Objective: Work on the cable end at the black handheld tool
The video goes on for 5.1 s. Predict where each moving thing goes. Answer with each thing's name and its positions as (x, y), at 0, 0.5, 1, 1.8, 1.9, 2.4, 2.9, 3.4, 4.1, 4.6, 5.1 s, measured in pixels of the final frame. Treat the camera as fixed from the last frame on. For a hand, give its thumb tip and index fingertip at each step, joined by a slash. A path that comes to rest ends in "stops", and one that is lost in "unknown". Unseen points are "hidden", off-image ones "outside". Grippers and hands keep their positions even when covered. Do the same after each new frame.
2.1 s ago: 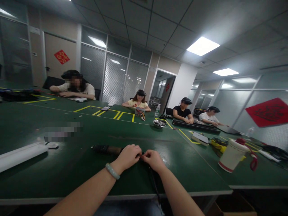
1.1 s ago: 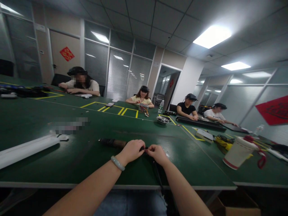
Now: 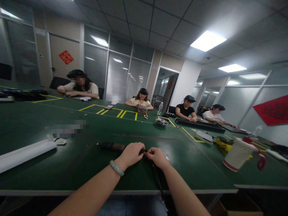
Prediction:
left hand: (143, 154)/(144, 151) (143, 154)/(143, 152) (143, 154)/(143, 152) (143, 154)/(144, 151) (143, 154)/(144, 152) (142, 153)/(143, 154) (143, 154)/(148, 144) (143, 153)/(150, 141) (143, 153)/(143, 153) stops

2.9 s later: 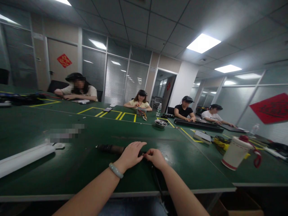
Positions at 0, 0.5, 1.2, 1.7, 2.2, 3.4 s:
left hand: (142, 155)/(146, 145) (142, 155)/(148, 142) (142, 155)/(142, 155) stops

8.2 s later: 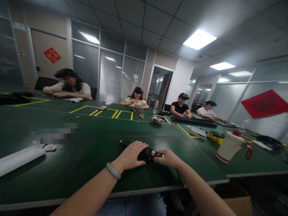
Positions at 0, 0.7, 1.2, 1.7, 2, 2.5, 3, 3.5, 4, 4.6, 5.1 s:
black corded electric screwdriver: (141, 152) (117, 151) (117, 151) (116, 151) (116, 151) (115, 152) (119, 152) (117, 152) (120, 150) (120, 153) (119, 153)
left hand: (146, 164)/(149, 147) (138, 155)/(140, 146) (138, 155)/(140, 147) (138, 155)/(140, 147) (139, 155)/(140, 146) (137, 153)/(138, 146) (141, 155)/(141, 148) (140, 154)/(142, 150) (140, 151)/(142, 147) (143, 156)/(144, 152) (141, 155)/(143, 151)
right hand: (156, 160)/(155, 158) (154, 174)/(154, 167) (158, 167)/(156, 166) (144, 158)/(143, 152) (139, 156)/(140, 152) (145, 157)/(145, 154) (146, 156)/(147, 155) (146, 155)/(147, 155) (146, 153)/(147, 152) (147, 156)/(146, 154) (148, 156)/(148, 157)

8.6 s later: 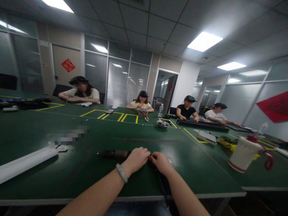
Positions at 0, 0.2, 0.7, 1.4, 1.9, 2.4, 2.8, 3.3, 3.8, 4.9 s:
right hand: (151, 157)/(152, 161) (151, 158)/(152, 161) (151, 158)/(151, 161) (151, 158)/(151, 159) (151, 157)/(150, 158) (151, 157)/(151, 159) (151, 159)/(150, 159) (151, 157)/(150, 158) (149, 156)/(148, 156) (150, 157)/(151, 159)

